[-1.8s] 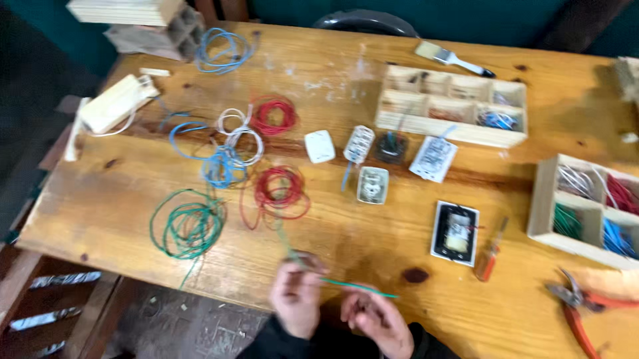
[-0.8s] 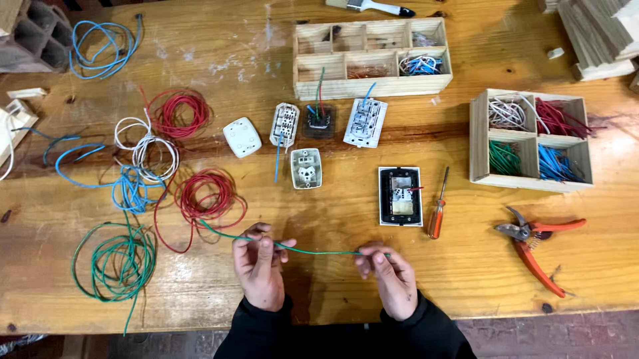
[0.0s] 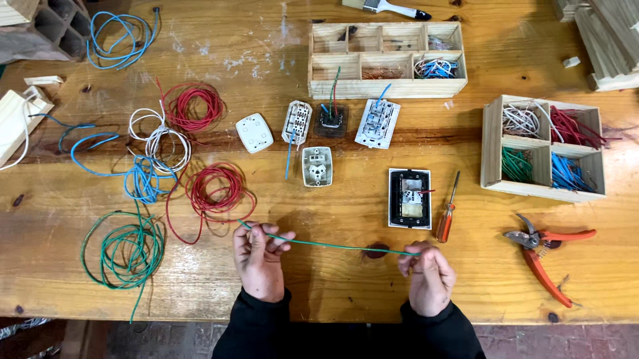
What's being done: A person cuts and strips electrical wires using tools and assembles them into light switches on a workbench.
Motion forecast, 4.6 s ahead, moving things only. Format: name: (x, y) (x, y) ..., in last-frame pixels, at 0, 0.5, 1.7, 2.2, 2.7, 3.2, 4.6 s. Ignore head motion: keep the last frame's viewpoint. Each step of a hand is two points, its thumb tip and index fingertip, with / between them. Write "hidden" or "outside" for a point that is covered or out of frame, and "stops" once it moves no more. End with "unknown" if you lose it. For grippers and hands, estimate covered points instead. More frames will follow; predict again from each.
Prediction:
long green wire: (324, 245) (295, 273) (293, 263) (283, 270) (289, 264) (283, 265) (278, 268)
orange-handled shears: (540, 246) (540, 246) (539, 288) (378, 270) (371, 276) (367, 275) (356, 273)
left hand: (257, 231)/(258, 229) (371, 288)/(365, 253) (343, 252)/(350, 255) (332, 257)/(334, 250) (342, 257)/(336, 253) (339, 252)/(337, 251) (333, 255)/(331, 257)
right hand: (428, 255)/(411, 255) (386, 266)/(397, 282) (526, 303)/(526, 275) (377, 293)/(385, 256) (372, 300)/(378, 266) (369, 296)/(372, 274) (359, 287)/(355, 289)

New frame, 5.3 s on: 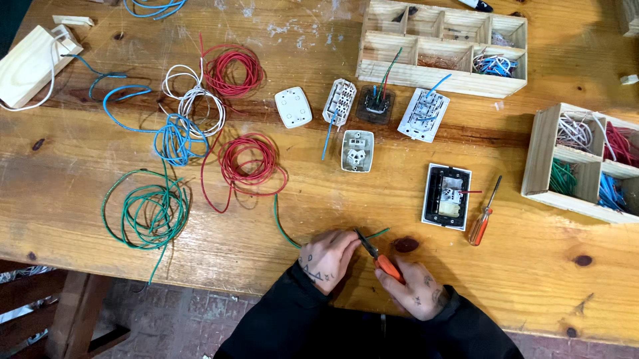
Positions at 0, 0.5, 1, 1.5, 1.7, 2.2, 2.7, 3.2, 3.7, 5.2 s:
long green wire: (303, 246) (306, 246) (306, 247) (306, 248) (306, 248) (301, 244) (335, 232) (244, 229) (127, 175) hidden
short green wire piece: hidden hidden hidden hidden hidden hidden (369, 234) (369, 234) (369, 234) (381, 242)
orange-handled shears: (382, 260) (387, 264) (389, 266) (389, 266) (390, 267) (389, 265) (424, 271) (472, 259) (574, 296) (481, 286)
left hand: (357, 240)/(357, 239) (361, 246)/(360, 241) (359, 245)/(361, 240) (360, 248)/(361, 245) (364, 250)/(360, 251) (360, 243)/(358, 245) (342, 232)/(341, 228) (258, 229)/(273, 213) (134, 186)/(135, 191) (371, 243)/(370, 246)
right hand: (378, 271)/(384, 280) (389, 282)/(379, 292) (392, 285)/(374, 276) (383, 285)/(385, 283) (387, 288)/(379, 277) (384, 282)/(382, 276) (434, 303)/(403, 274) (486, 298)/(448, 262) (549, 317)/(557, 278) (479, 298)/(488, 259)

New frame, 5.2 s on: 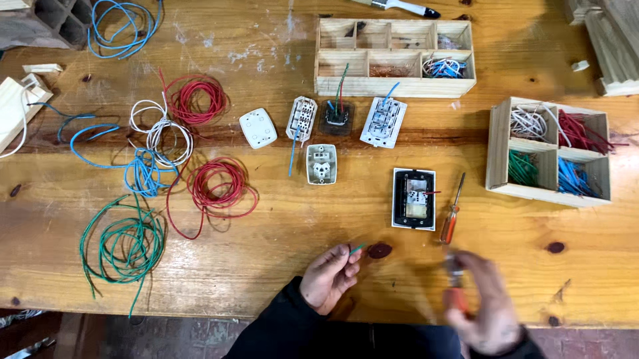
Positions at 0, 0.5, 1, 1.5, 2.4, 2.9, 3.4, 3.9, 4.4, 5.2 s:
short green wire piece: (354, 250) (358, 253) (350, 256) (355, 252) (359, 253) (360, 253) (359, 255) (355, 259) (354, 267) (363, 261)
orange-handled shears: (454, 284) (379, 273) (377, 272) (386, 270) (382, 274) (381, 274) (382, 275) (379, 281) (381, 281) (387, 279)
left hand: (347, 252)/(346, 256) (346, 256)/(352, 255) (361, 262)/(352, 252) (355, 256)/(352, 246) (353, 256)/(353, 253) (353, 257)/(354, 257) (358, 259)/(353, 262) (356, 265)/(357, 269) (356, 266)/(346, 283) (362, 268)/(357, 274)
right hand: (454, 296)/(458, 257) (374, 283)/(380, 245) (374, 280)/(376, 248) (384, 275)/(385, 246) (377, 278)/(381, 254) (375, 280)/(380, 255) (381, 280)/(381, 257) (375, 287)/(378, 260) (379, 290)/(379, 261) (386, 285)/(384, 261)

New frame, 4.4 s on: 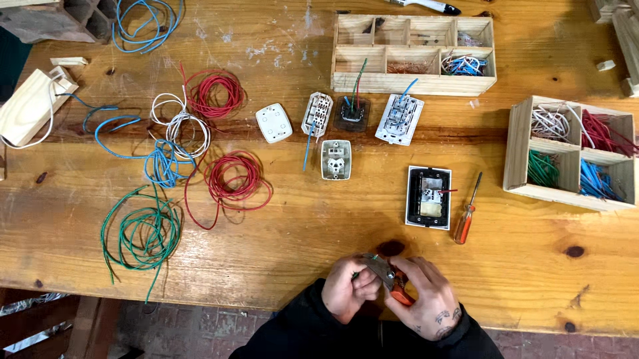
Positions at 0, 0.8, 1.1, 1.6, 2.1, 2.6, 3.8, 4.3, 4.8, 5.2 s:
short green wire piece: (365, 265) (376, 258) (376, 262) (378, 258) (375, 264) (369, 276) (372, 276) (381, 264) (377, 267) (375, 268)
left hand: (367, 264)/(357, 280) (375, 266)/(369, 271) (373, 268)/(369, 272) (373, 266)/(377, 264) (373, 273)/(371, 275) (371, 272)/(366, 286) (372, 274)/(362, 289) (374, 271)/(379, 263) (377, 274)/(382, 271) (373, 268)/(372, 278)

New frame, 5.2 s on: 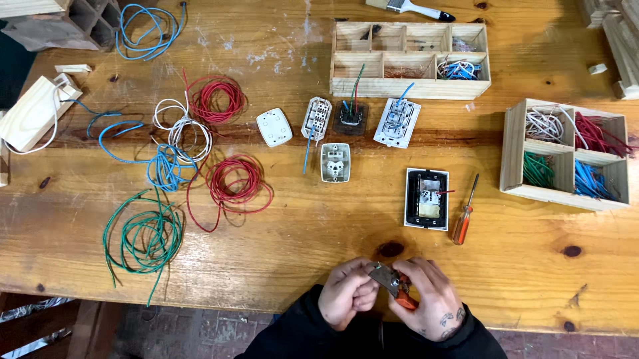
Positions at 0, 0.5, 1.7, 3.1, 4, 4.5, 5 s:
short green wire piece: (373, 267) (372, 262) (379, 259) (381, 250) (403, 242) stops
orange-handled shears: (396, 285) (398, 279) (524, 251) (528, 262) (424, 273) stops
left hand: (372, 267)/(370, 277) (371, 271)/(374, 267) (382, 266)/(383, 258) (376, 256)/(386, 255) (397, 250)/(401, 242) (394, 248)/(398, 239) (394, 248)/(396, 237)
right hand: (396, 290)/(393, 265) (394, 282)/(393, 260) (499, 260)/(499, 244) (527, 294)/(550, 237) (414, 280)/(426, 252) (414, 280)/(426, 257) (414, 283)/(428, 260)

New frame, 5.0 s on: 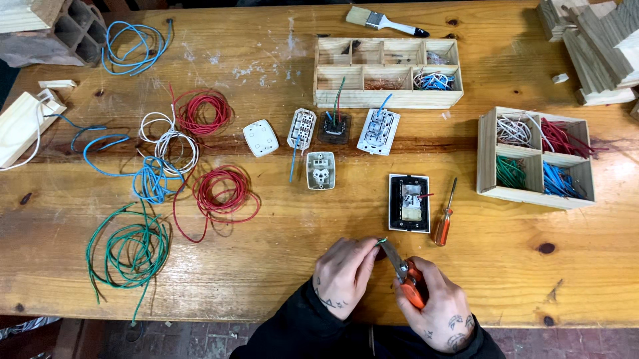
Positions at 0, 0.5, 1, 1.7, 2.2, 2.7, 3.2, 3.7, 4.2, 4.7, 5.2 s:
short green wire piece: (381, 241) (382, 242) (375, 256) (374, 262) (374, 275) (380, 256) (377, 267) (367, 272) (380, 261) (387, 265) (374, 268)
orange-handled shears: (406, 276) (406, 278) (401, 289) (398, 294) (400, 295) (407, 282) (402, 292) (408, 291) (508, 264) (527, 246) (527, 246)
left hand: (375, 250)/(377, 240) (375, 248)/(375, 239) (369, 258)/(370, 277) (371, 268)/(368, 276) (373, 273)/(361, 289) (382, 264)/(373, 255) (375, 275)/(369, 283) (364, 275)/(357, 286) (378, 268)/(382, 261) (383, 263)/(382, 260) (369, 265)/(370, 265)
right hand: (397, 285)/(411, 262) (395, 284)/(408, 264) (395, 299)/(398, 272) (386, 295)/(395, 275) (392, 303)/(400, 274) (400, 288)/(410, 263) (395, 301)/(401, 273) (387, 293)/(403, 268) (493, 281)/(518, 244) (401, 291)/(398, 263) (377, 276)/(377, 266)

